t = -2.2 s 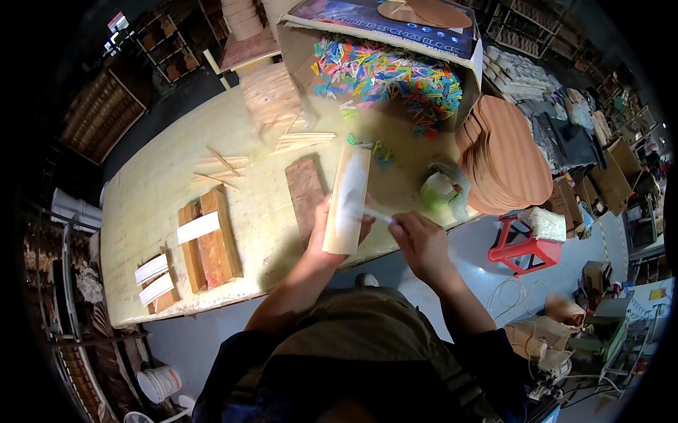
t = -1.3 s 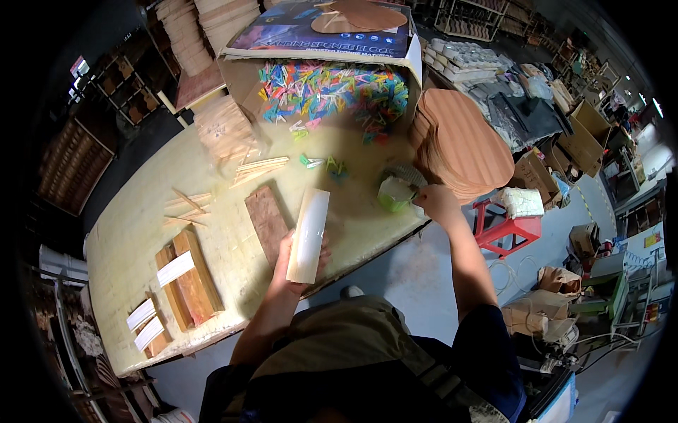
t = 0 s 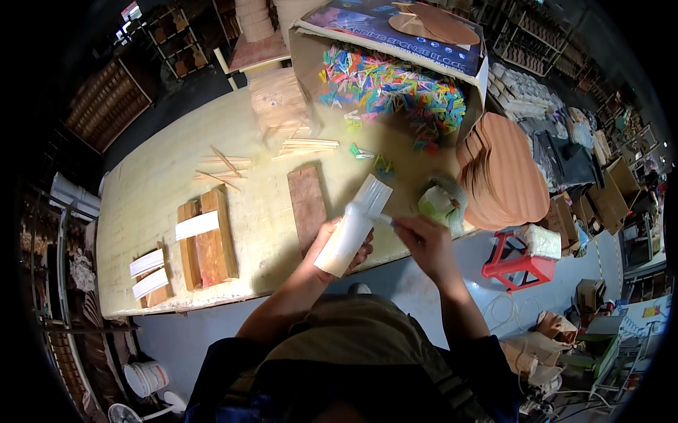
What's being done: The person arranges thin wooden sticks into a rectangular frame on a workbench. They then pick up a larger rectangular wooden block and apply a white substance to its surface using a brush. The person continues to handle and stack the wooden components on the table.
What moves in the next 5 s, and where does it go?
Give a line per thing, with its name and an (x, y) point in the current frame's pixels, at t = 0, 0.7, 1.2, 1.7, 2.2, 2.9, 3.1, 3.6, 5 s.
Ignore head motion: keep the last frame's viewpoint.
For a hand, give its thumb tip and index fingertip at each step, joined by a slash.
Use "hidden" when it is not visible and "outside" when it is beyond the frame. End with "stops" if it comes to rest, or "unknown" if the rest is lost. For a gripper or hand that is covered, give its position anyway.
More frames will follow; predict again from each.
glue-coated bundle of thin wooden strips: (353, 225) (349, 227) (330, 214) (327, 211) (325, 210) (324, 212) (343, 223) (332, 242) (296, 413)
purple and white toothbrush: (383, 219) (390, 205) (344, 267) (368, 221) (338, 271) (360, 271) (392, 203) (421, 205) (279, 331)
left hand: (344, 219)/(366, 228) (337, 221)/(361, 224) (318, 211)/(347, 214) (308, 207)/(342, 205) (311, 207)/(343, 205) (309, 210)/(343, 209) (326, 218)/(358, 221) (315, 242)/(347, 244) (295, 419)/(299, 410)
right hand: (406, 222)/(406, 212) (407, 216)/(405, 206) (369, 260)/(365, 251) (382, 243)/(379, 232) (368, 261)/(358, 255) (381, 268)/(375, 258) (399, 218)/(398, 208) (419, 211)/(420, 207) (281, 326)/(282, 318)

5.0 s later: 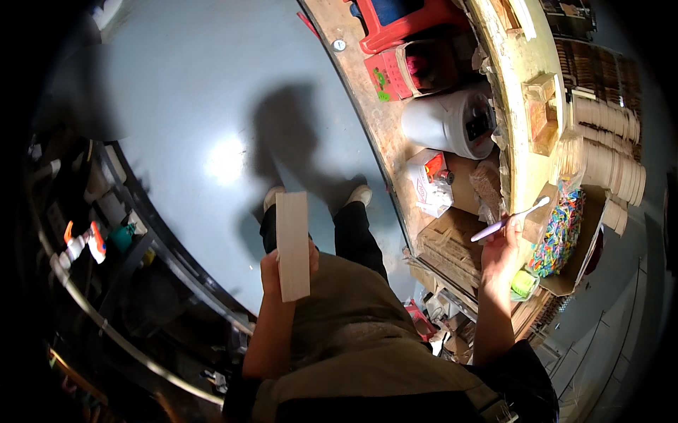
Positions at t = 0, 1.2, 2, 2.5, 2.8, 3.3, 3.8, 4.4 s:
glue-coated bundle of thin wooden strips: (292, 245) (324, 241) (346, 228) (385, 220) (355, 178) (347, 131) (334, 120) (330, 121)
purple and white toothbrush: (511, 220) (488, 218) (527, 268) (512, 282) (526, 275) stops
left hand: (277, 249)/(304, 247) (312, 242)/(332, 240) (333, 225)/(351, 232) (378, 219)/(384, 228) (349, 173)/(361, 180) (338, 127)/(351, 134) (327, 116)/(337, 122) (323, 116)/(334, 122)
right hand: (514, 221)/(513, 216) (489, 222)/(490, 220) (528, 270)/(527, 270) (512, 283)/(511, 282) (455, 203)/(461, 200) (453, 155)/(459, 153) (466, 157)/(470, 157) (459, 153)/(463, 154)

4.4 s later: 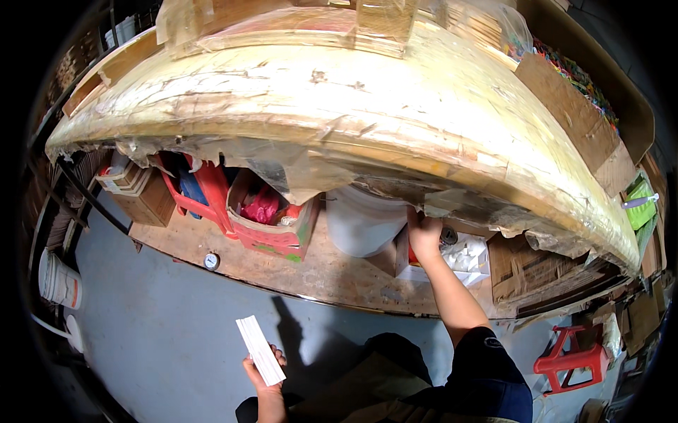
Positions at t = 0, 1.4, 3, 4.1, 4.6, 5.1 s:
glue-coated bundle of thin wooden strips: (261, 350) (260, 347) (266, 344) (212, 375) outside (291, 12)
left hand: (248, 354)/(267, 346) (250, 349)/(269, 341) (255, 348)/(273, 337) (207, 389)/(252, 358) outside (267, 35)/(278, 40)
right hand: (410, 210)/(416, 203) (386, 171)/(396, 162) (373, 139)/(383, 132) (435, 331)/(439, 311) (551, 333)/(547, 322) (536, 353)/(531, 345)

